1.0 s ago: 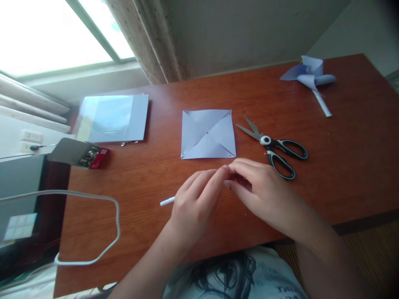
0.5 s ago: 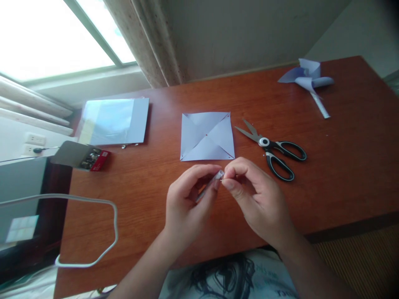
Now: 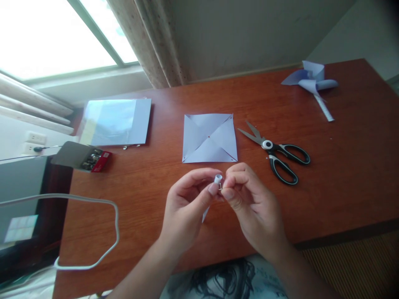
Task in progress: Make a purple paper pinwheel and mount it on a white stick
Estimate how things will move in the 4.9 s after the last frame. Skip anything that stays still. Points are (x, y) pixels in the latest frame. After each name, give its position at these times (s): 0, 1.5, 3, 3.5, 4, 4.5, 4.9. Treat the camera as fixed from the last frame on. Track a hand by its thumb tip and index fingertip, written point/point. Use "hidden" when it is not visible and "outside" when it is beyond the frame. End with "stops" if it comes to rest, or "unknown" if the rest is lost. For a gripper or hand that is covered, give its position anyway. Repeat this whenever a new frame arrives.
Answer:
white rolled paper stick: (209, 202) (212, 202) (214, 212) (217, 214) (217, 218) (218, 220) (220, 222)
small metal thumbtack: (221, 189) (217, 189) (220, 213) (222, 225) (222, 230) (222, 229) (224, 232)
left hand: (221, 185)/(219, 174) (218, 185)/(221, 176) (218, 205)/(221, 203) (221, 215)/(219, 215) (220, 220)/(218, 219) (221, 223)/(218, 220) (221, 227)/(220, 221)
right hand: (223, 189)/(224, 195) (220, 190)/(219, 194) (225, 218)/(224, 218) (225, 230)/(226, 228) (225, 231)/(226, 230) (226, 232)/(227, 231) (228, 236)/(227, 231)

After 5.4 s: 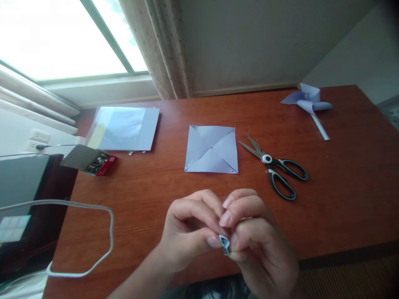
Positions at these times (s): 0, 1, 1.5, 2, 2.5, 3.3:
white rolled paper stick: (224, 240) (225, 230) (229, 225) (223, 217) (220, 209) (224, 215)
small metal thumbtack: (226, 252) (229, 240) (230, 234) (226, 225) (222, 214) (229, 224)
left hand: (223, 246)/(224, 239) (226, 237)/(229, 230) (235, 246)/(234, 223) (227, 232)/(230, 216) (215, 215)/(224, 208) (234, 232)/(232, 215)
right hand: (231, 255)/(231, 254) (232, 244)/(233, 244) (236, 235)/(238, 242) (261, 203)/(260, 193) (280, 188)/(277, 177) (237, 229)/(232, 235)

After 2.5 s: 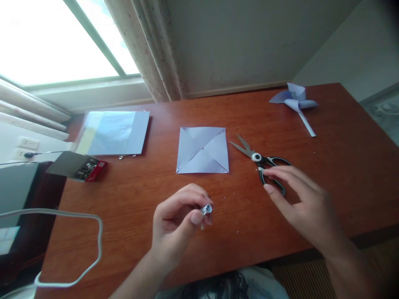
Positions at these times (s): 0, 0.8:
small metal thumbtack: (206, 214) (212, 224)
left hand: (200, 216)/(209, 209) (217, 232)/(216, 215)
right hand: (268, 186)/(264, 175) (221, 228)/(215, 235)

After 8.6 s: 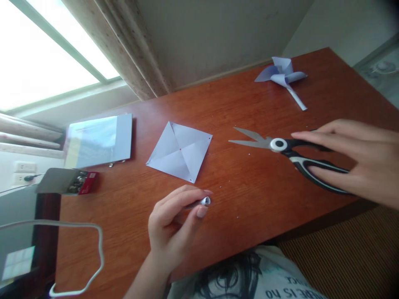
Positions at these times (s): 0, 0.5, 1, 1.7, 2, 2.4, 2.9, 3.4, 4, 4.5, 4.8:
white rolled paper stick: (199, 203) (197, 206) (199, 207) (202, 217) (203, 211) (208, 186) (206, 185) (203, 211) (215, 180) (201, 207) (201, 207)
small metal thumbtack: hidden (196, 184) (202, 183) (209, 183) (209, 182) (210, 181) (210, 180) (219, 174) (229, 171) (219, 160) (193, 148)
black and white scissors: (286, 147) (267, 140) stops
left hand: (203, 207)/(209, 199) (201, 192)/(201, 181) (210, 194)/(207, 183) (214, 198)/(214, 178) (209, 198)/(213, 179) (209, 197)/(214, 179) (208, 194)/(211, 180) (209, 190)/(208, 184) (213, 188)/(212, 187) (184, 172)/(186, 171) (178, 161)/(180, 162)
right hand: (287, 161)/(282, 140) (272, 155)/(273, 138) (233, 180)/(228, 175) (214, 185)/(207, 184) (211, 183)/(208, 185) (211, 182)/(209, 184) (213, 181)/(211, 183) (220, 176)/(219, 175) (230, 173)/(228, 173) (220, 164)/(219, 164) (196, 151)/(195, 152)

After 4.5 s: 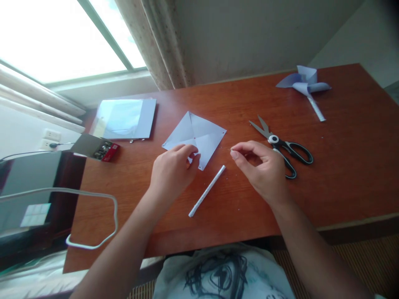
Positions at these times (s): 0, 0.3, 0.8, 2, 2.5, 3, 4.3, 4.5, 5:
small metal thumbtack: (231, 149) (210, 134) (197, 146) (196, 148) (192, 146) stops
left hand: (195, 157)/(196, 157) (194, 143)/(195, 146) (198, 150)/(198, 146) (198, 150)/(196, 148) (194, 146)/(190, 146) stops
right hand: (232, 153)/(231, 153) (212, 137)/(210, 139) (201, 145)/(199, 148) (211, 138)/(214, 131) (212, 130)/(215, 117) (206, 130)/(210, 134) (218, 125)/(219, 127) (219, 124)/(217, 123) (220, 121)/(220, 121)

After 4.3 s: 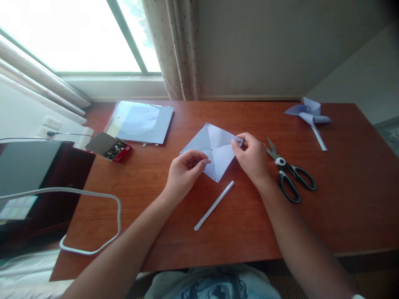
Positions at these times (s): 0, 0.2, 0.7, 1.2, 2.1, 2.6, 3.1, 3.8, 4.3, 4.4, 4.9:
purple paper square with diagonal cuts: (211, 149) (212, 149) (214, 148) (213, 153) (215, 148) (222, 139) (226, 134) (224, 136) (213, 149) (209, 153) (205, 154)
small metal thumbtack: (209, 161) (209, 160) (207, 160) (207, 162) (206, 159) (203, 155) (203, 155) (201, 155) (203, 158) (207, 161) hidden
left hand: (212, 162)/(207, 161) (211, 161)/(207, 161) (212, 161)/(207, 160) (211, 161)/(206, 161) (209, 160)/(205, 159) (207, 157)/(202, 154) (204, 156)/(199, 153) (204, 156)/(199, 153) (206, 157)/(203, 156) (208, 161)/(207, 160) (208, 169)/(213, 170)
right hand: (233, 141)/(232, 142) (235, 140)/(232, 139) (236, 138)/(234, 137) (234, 142)/(232, 140) (234, 141)/(231, 140) (243, 134)/(243, 132) (249, 130)/(249, 129) (247, 131)/(247, 130) (232, 142)/(232, 132) (229, 144)/(227, 136) (227, 150)/(221, 149)

